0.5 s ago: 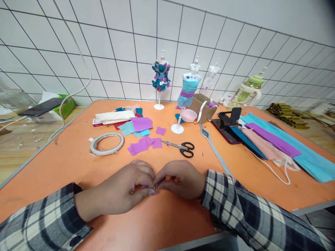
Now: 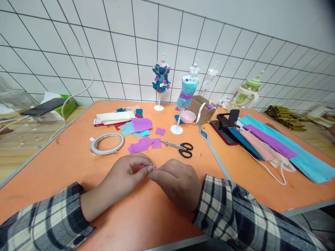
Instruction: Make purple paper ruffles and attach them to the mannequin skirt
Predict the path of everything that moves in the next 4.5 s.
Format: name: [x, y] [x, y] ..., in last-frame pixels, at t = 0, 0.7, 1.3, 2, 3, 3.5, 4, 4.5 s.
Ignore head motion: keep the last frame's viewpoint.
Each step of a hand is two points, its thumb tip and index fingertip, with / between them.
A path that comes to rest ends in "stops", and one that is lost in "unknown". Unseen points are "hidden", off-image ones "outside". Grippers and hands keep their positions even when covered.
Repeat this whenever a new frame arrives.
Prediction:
purple paper ruffle: [149, 168] [154, 178] [146, 184] [145, 173] [151, 189] [148, 183] [154, 175] [154, 166]
left hand: [152, 167]/[153, 174] [157, 176]/[154, 184] [156, 187]/[155, 194] [149, 170]/[153, 174] [154, 189]/[153, 197] [153, 165]/[157, 182] [157, 172]/[155, 181] [156, 168]/[155, 168]
right hand: [157, 175]/[150, 177] [154, 176]/[157, 176] [156, 189]/[154, 193] [150, 178]/[156, 170] [154, 190]/[154, 183] [159, 179]/[156, 181] [161, 167]/[158, 170] [155, 173]/[157, 171]

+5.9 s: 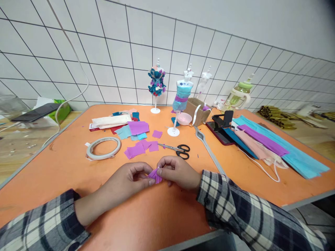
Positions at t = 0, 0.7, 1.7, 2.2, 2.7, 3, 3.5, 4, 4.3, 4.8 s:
purple paper ruffle: [155, 176] [156, 182] [153, 176] [152, 180] [153, 182] [155, 170] [156, 176] [152, 170] [155, 167] [163, 160]
left hand: [158, 180]/[156, 181] [156, 177]/[153, 184] [153, 175]/[154, 158] [151, 177]/[153, 164] [152, 177]/[156, 167] [154, 171]/[153, 165] [158, 172]/[157, 179] [156, 175]/[156, 177] [155, 172]/[155, 167] [176, 105]/[164, 87]
right hand: [154, 173]/[158, 171] [151, 183]/[155, 178] [157, 170]/[154, 162] [156, 174]/[152, 170] [153, 178]/[151, 173] [151, 175]/[155, 170] [155, 169]/[157, 168] [156, 167]/[154, 160] [158, 163]/[159, 163] [165, 158]/[164, 158]

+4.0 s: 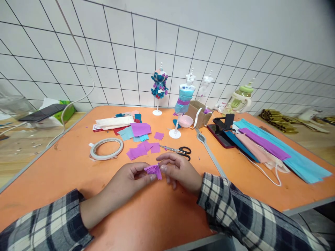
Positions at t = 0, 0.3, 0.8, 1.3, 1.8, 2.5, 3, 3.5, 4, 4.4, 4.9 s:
purple paper ruffle: [154, 171] [157, 168] [165, 161] [164, 164] [143, 159] [151, 163] [165, 147] [172, 158] [165, 146] stops
mannequin in light blue dress: [184, 102] [184, 102] [184, 102] [171, 93] [128, 116] [146, 117] [156, 130] [160, 131] [161, 127] [160, 125] [160, 124]
left hand: [158, 176]/[158, 178] [157, 173]/[157, 168] [179, 108]/[167, 90] [186, 96]/[180, 91] [141, 111]/[133, 107] [155, 120]/[152, 122] [161, 124]/[164, 135] [165, 139]/[164, 139] [168, 149]/[165, 135] [170, 148]/[165, 133] [170, 146]/[164, 133]
right hand: [158, 168]/[157, 161] [160, 165]/[161, 164] [167, 160]/[166, 159] [163, 164]/[164, 164] [142, 156]/[144, 155] [151, 159]/[153, 159] [168, 140]/[169, 144] [170, 151]/[170, 153] [164, 143]/[167, 144] [163, 140]/[166, 143] [163, 140]/[169, 144]

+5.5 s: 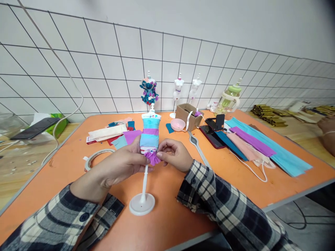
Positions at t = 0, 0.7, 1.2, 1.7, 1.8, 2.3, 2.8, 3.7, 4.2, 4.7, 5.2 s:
purple paper ruffle: [153, 158] [151, 152] [145, 151] [152, 141] [153, 142] [164, 140] [161, 144] [161, 147] [160, 147] stops
mannequin in light blue dress: [150, 137] [145, 129] [140, 122] [166, 121] [172, 122] [167, 116] [162, 120] [162, 122] stops
left hand: [155, 162]/[152, 145] [151, 154]/[149, 140] [142, 142]/[141, 124] [146, 137]/[144, 126] [150, 140]/[148, 132] [153, 139]/[152, 149] [148, 137]/[147, 139] [150, 137]/[152, 144] [157, 149]/[153, 146] [153, 156]/[152, 139] [160, 151]/[155, 135]
right hand: [154, 155]/[159, 153] [158, 149]/[160, 153] [137, 180]/[137, 176] [148, 162]/[147, 160] [149, 161]/[148, 159] [146, 169]/[146, 167] [145, 173]/[143, 175] [143, 175]/[143, 176] [143, 175]/[142, 176] [144, 173]/[143, 173] [143, 172]/[141, 171]

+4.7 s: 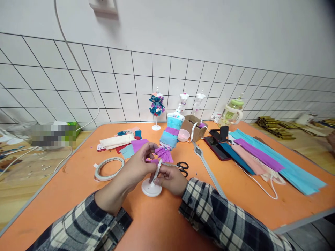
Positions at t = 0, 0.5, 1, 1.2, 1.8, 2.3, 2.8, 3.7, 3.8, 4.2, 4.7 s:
purple paper ruffle: [165, 155] [165, 155] [179, 137] [181, 134] [181, 137] stops
mannequin in light blue dress: [171, 133] [171, 135] [187, 122] [185, 121] [186, 125] stops
purple paper rectangle: [142, 167] [142, 167] [142, 167] [142, 167] [142, 167] [142, 167] [142, 167] [135, 170] [134, 170] [135, 168] [149, 189]
purple paper square: hidden hidden [154, 165] [154, 165] [154, 165] [154, 165] [154, 165] [154, 169] [157, 171] [162, 168] [159, 170]
left hand: [161, 165]/[160, 148] [168, 160]/[163, 145] [156, 165]/[156, 153] [144, 174]/[149, 169] [142, 173]/[146, 171] [143, 174]/[145, 173] [139, 172]/[139, 173] unknown
right hand: [151, 182]/[150, 182] [150, 181]/[148, 180] [177, 149]/[175, 148] [181, 146]/[178, 146] [181, 150]/[179, 145] [180, 159]/[174, 159] [164, 175]/[161, 170] [157, 190]/[152, 176] [158, 186]/[156, 178] [161, 179]/[158, 173] [167, 173]/[161, 174]

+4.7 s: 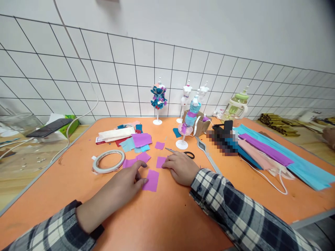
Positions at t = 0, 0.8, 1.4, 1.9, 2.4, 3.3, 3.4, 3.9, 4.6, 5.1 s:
white tape roll: [109, 161] [114, 152] [148, 172] [149, 170] [151, 172] [152, 177] [152, 176] [148, 174] [146, 167] [148, 170]
purple paper rectangle: [151, 181] [154, 172] stops
left hand: [147, 179]/[148, 170] [117, 154]/[112, 161] [151, 180]/[154, 159] [153, 186]/[149, 156] [149, 189]/[149, 157] [154, 189]/[159, 163] [153, 189]/[157, 162] [148, 190]/[162, 173] [145, 181]/[156, 171] [149, 181]/[155, 178]
right hand: [169, 167]/[162, 168] [172, 159]/[165, 159] [157, 176]/[153, 174] [153, 182]/[150, 179] [154, 181]/[148, 179] [155, 187]/[151, 189] [153, 189]/[150, 188] [157, 181]/[153, 183] [160, 169]/[166, 180] [159, 177]/[153, 175]

